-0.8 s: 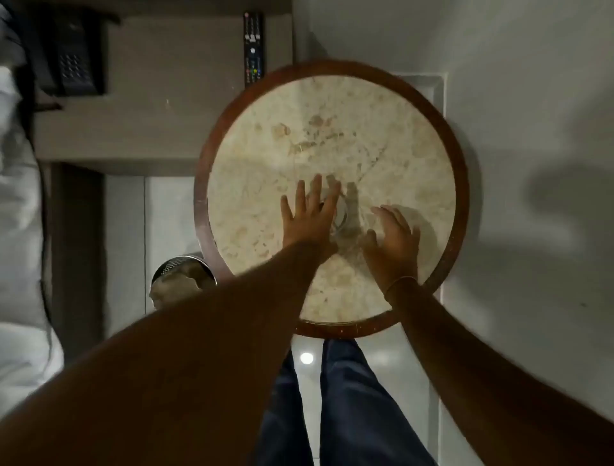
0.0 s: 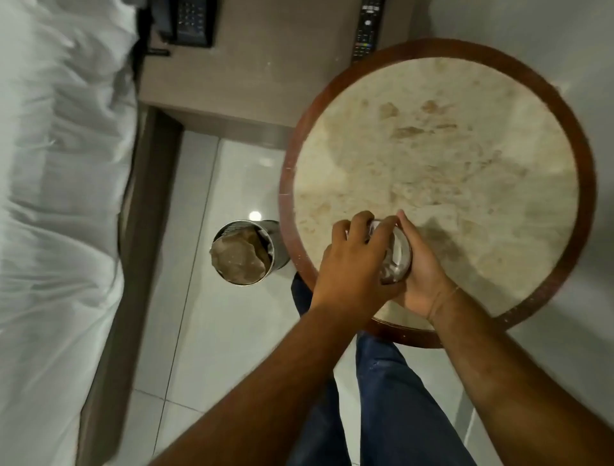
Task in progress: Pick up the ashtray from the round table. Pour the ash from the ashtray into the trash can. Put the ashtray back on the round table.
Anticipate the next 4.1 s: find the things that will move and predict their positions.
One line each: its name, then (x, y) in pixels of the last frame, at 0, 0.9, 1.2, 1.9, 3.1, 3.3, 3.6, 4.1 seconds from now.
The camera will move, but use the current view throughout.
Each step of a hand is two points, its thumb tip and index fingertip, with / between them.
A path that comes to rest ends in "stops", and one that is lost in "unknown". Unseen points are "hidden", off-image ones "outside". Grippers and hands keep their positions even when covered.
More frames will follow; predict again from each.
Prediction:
steel ashtray bowl: (391, 254) (206, 260) (194, 247) (172, 256) (209, 270) (222, 267) (273, 255) (412, 218)
ring-shaped steel ashtray lid: (387, 251) (172, 358) (173, 357) (173, 353) (146, 319) (159, 295) (239, 256) (411, 213)
left hand: (403, 284)/(388, 214) (201, 357)/(164, 331) (202, 352)/(160, 332) (199, 347)/(160, 331) (171, 312)/(132, 299) (190, 297)/(153, 266) (278, 278)/(235, 218) (432, 241)/(412, 184)
right hand: (399, 213)/(361, 227) (183, 279)/(192, 241) (165, 264)/(179, 230) (142, 277)/(146, 233) (177, 259)/(199, 250) (203, 238)/(206, 260) (267, 225)/(252, 238) (482, 208)/(448, 218)

